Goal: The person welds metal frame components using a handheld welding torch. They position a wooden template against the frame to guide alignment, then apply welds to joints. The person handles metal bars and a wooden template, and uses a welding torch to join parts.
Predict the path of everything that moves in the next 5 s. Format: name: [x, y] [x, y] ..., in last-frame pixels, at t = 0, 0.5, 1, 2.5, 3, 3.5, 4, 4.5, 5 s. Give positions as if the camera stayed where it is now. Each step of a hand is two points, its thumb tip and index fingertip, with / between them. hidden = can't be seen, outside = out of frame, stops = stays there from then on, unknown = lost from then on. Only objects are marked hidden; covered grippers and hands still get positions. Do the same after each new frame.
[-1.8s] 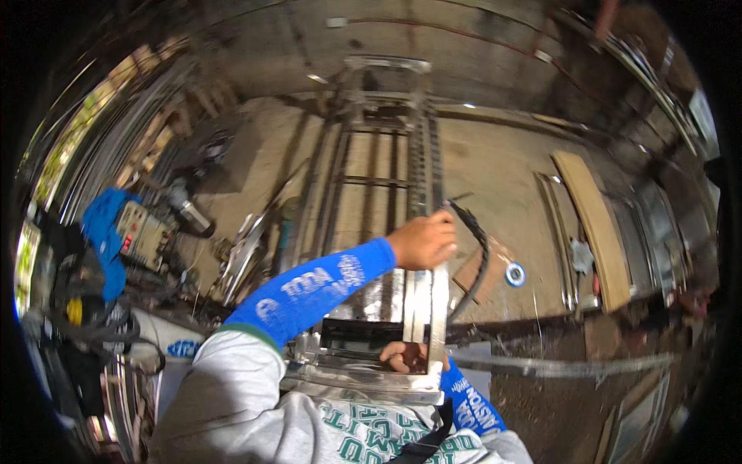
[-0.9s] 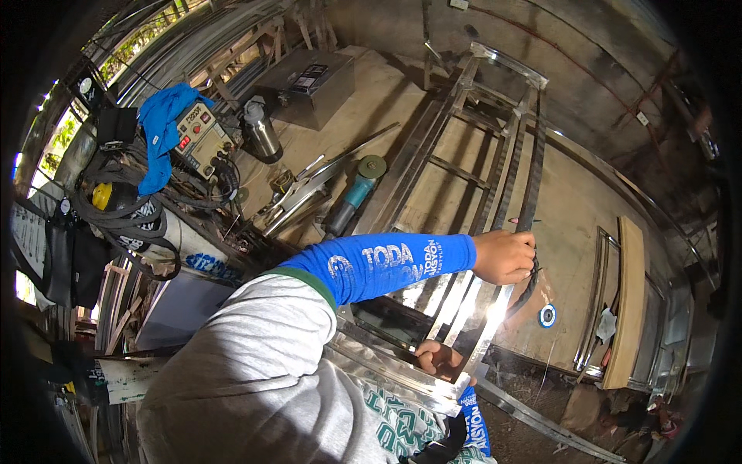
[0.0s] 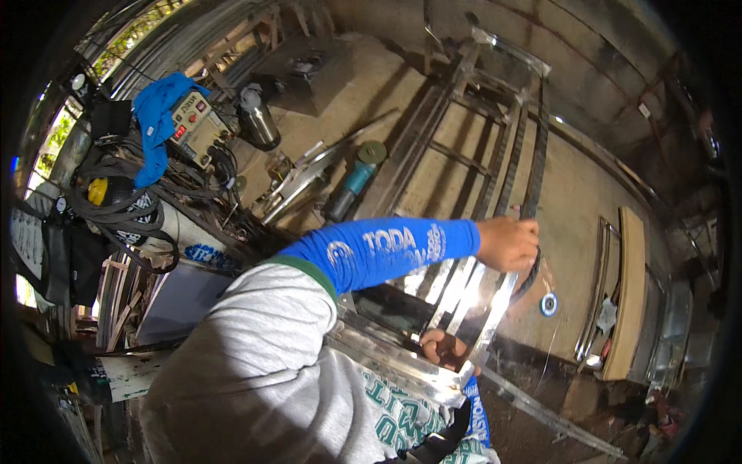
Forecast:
stainless steel tube frame: [452, 211] [437, 249] [423, 265] [423, 272] stops
right hand: [475, 369]/[419, 341] [454, 382]/[437, 351] [452, 350]/[472, 322] [500, 371]/[479, 318] [502, 370]/[465, 320] [497, 364]/[455, 316] stops

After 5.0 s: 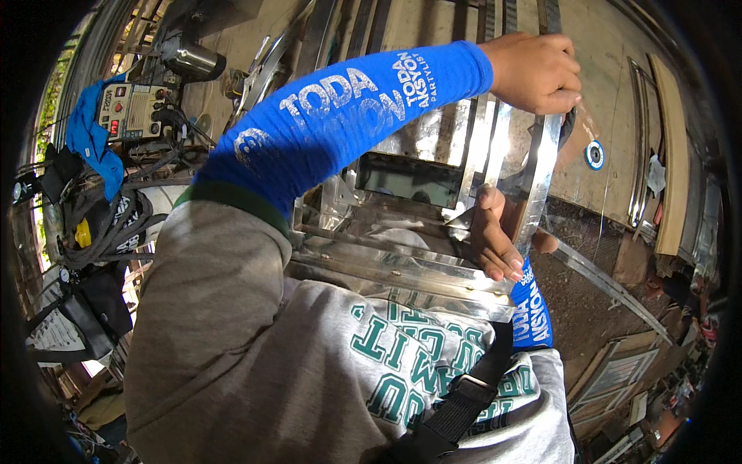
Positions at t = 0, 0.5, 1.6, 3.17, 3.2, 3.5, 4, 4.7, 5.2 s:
stainless steel tube frame: [423, 133] [437, 92] [482, 76] [488, 80] [489, 81] [494, 74] [498, 80] [504, 84] [504, 84]
triangular metal plate with hole: hidden hidden hidden [354, 43] [358, 44] [403, 101] [424, 117] [425, 121] [409, 119]
left hand: [572, 103]/[562, 94] [574, 107]/[565, 100] [311, 94]/[313, 97] [340, 66]/[332, 46] [343, 69]/[336, 51] [383, 117]/[373, 112] [396, 142]/[403, 136] [404, 136]/[376, 137] [401, 183]/[386, 194]
right hand: [543, 253]/[474, 189] [550, 246]/[479, 182] [561, 187]/[582, 160] [566, 185]/[574, 169] [566, 184]/[574, 169] [566, 179]/[577, 158] [567, 182]/[576, 158] stops

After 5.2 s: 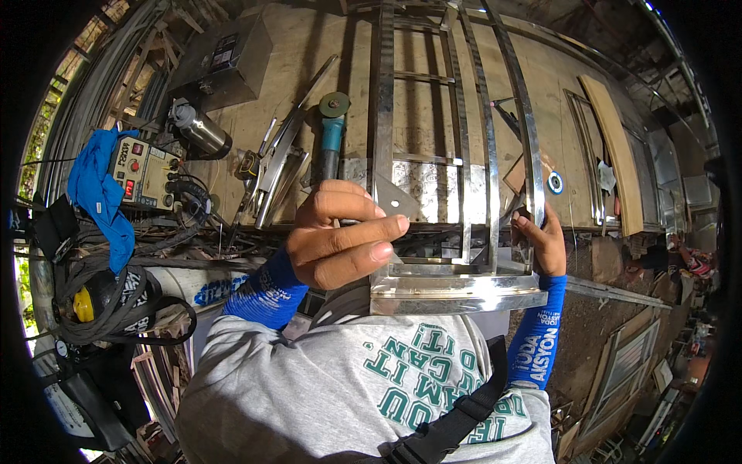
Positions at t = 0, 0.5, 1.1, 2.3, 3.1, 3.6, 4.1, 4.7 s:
stainless steel tube frame: [452, 151] [454, 152] [456, 156] [451, 159] [458, 167] [455, 164] [445, 151] [451, 148]
triangular metal plate with hole: [392, 201] [393, 204] [434, 204] [450, 200] [438, 218] [400, 176] [348, 167] [352, 181]
left hand: [390, 244]/[387, 250] [392, 256]/[399, 261] [433, 198]/[419, 150] [445, 206]/[451, 174] [443, 216]/[439, 218] [396, 180]/[399, 176] [347, 167]/[355, 150] [355, 183]/[354, 176]
right hand: [519, 219]/[526, 195] [520, 220]/[527, 195] [520, 218]/[522, 205] [520, 222]/[525, 197] [519, 220]/[523, 195] [501, 212]/[507, 187] [475, 204]/[485, 182] [522, 207]/[517, 209]

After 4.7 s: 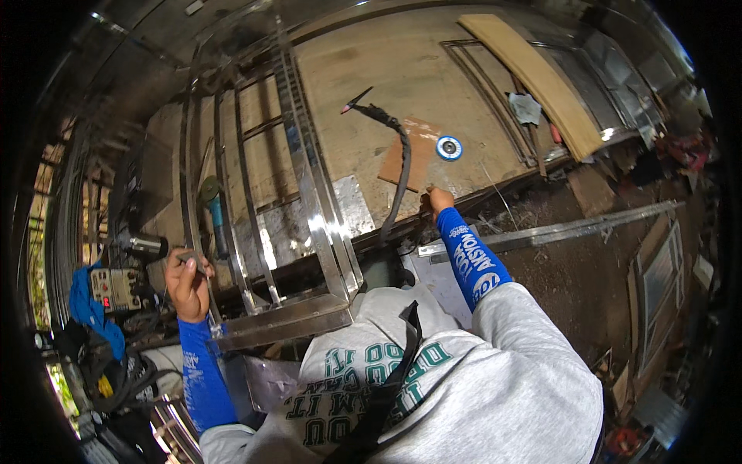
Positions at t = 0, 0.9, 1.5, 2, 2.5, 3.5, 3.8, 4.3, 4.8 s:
stainless steel tube frame: [261, 191] [260, 194] [252, 198] [237, 220] [237, 220] [237, 220] [237, 220] [237, 220] [234, 234]
triangular metal plate with hole: [190, 259] [197, 259] [197, 252] [175, 223] [156, 179] [273, 234] [269, 244] [258, 236] [254, 227]
small rectangular plywood board: [409, 155] [439, 149] [390, 117] [240, 248] [232, 209] [228, 212] [225, 218] [210, 231] [204, 223]
left hand: [191, 260]/[192, 254] [195, 259]/[195, 254] [197, 254]/[199, 248] [176, 227]/[181, 221] [152, 184]/[160, 177] [266, 233]/[256, 214] [230, 230]/[241, 202] [239, 240]/[239, 210] [235, 232]/[232, 205]
right hand: [427, 187]/[425, 191] [463, 164]/[459, 167] [473, 117]/[462, 125] [276, 168]/[281, 174] [320, 98]/[297, 132] [286, 190]/[292, 162] [280, 193]/[286, 166] [296, 284]/[278, 242] [294, 271]/[275, 236]

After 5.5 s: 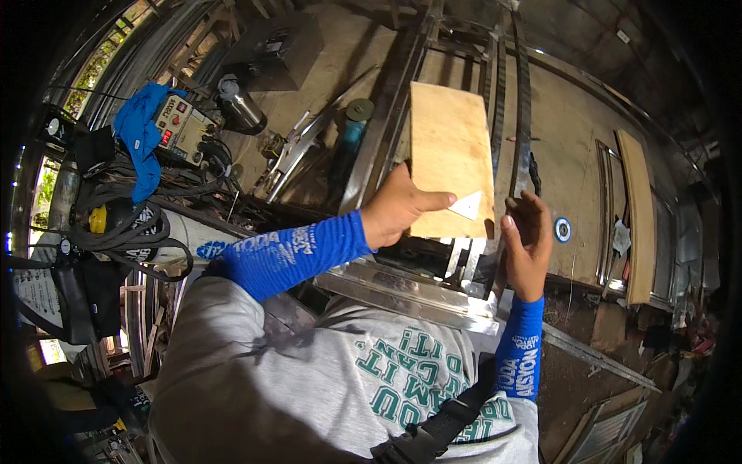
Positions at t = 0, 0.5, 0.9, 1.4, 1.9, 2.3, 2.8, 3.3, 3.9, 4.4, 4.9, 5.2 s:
stainless steel tube frame: [441, 162] [450, 160] [443, 184] [444, 190] [439, 198] [446, 199] stops
triangular metal plate with hole: [468, 206] [473, 219] [473, 254] [471, 261] [468, 259] [471, 256] [470, 256] [470, 255] [474, 255] [487, 276] stops
small rectangular plywood board: [451, 160] [467, 180] [458, 211] [451, 215] stops
left hand: [457, 199]/[457, 167] [466, 216]/[468, 185] [447, 246]/[452, 218] [431, 259]/[440, 240] [432, 262]/[438, 243] [434, 264]/[438, 248] [433, 264]/[439, 249] [435, 266]/[441, 246] [432, 263]/[436, 248] stops
right hand: [505, 220]/[522, 194] [530, 239]/[530, 221] [492, 246]/[480, 237] [474, 273]/[474, 256] [474, 277]/[472, 258] [472, 303]/[469, 278] [472, 303]/[477, 267] [471, 302]/[479, 266] [464, 265]/[477, 235] [477, 284]/[482, 239] [463, 288]/[478, 242] [462, 294]/[481, 241]

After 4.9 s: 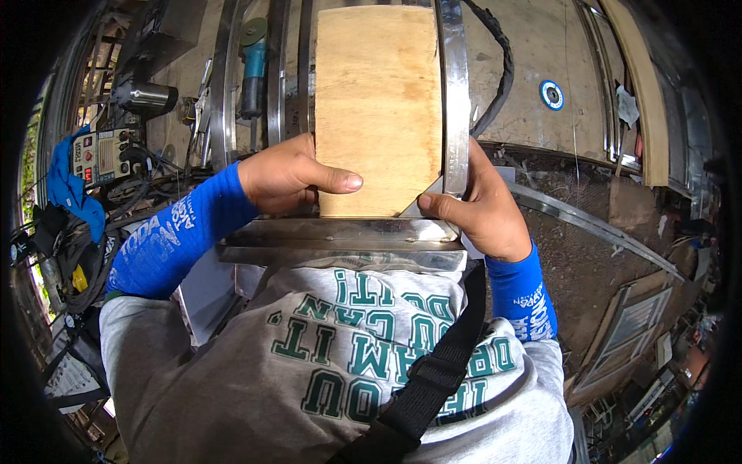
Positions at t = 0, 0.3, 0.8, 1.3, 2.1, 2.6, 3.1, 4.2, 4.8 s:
stainless steel tube frame: [342, 93] [342, 94] [342, 94] [340, 91] [310, 84] stops
triangular metal plate with hole: [428, 203] [427, 202] [427, 202] [417, 224] stops
small rectangular plywood board: [379, 110] [379, 111] [380, 111] [375, 113] [375, 131] [368, 118] [375, 91] [364, 82] [364, 73]
black TIG welding torch: [487, 19] [487, 19] [487, 19] [487, 19] [494, 26] [536, 80] [638, 180] [457, 132] [458, 129]
left hand: [361, 183]/[376, 154] [364, 187]/[375, 153] [364, 188]/[377, 154] [359, 193]/[375, 155] [346, 231]/[369, 175] [348, 199]/[372, 166] [359, 154]/[380, 131] [356, 142]/[382, 121] [354, 132]/[378, 114]
right hand: [423, 202]/[434, 132] [424, 212]/[437, 130] [428, 208]/[438, 146] [438, 229]/[446, 161] [488, 58]/[508, 47] [553, 109]/[556, 106] [630, 199]/[638, 179] [521, 138]/[472, 81] [517, 142]/[474, 80]

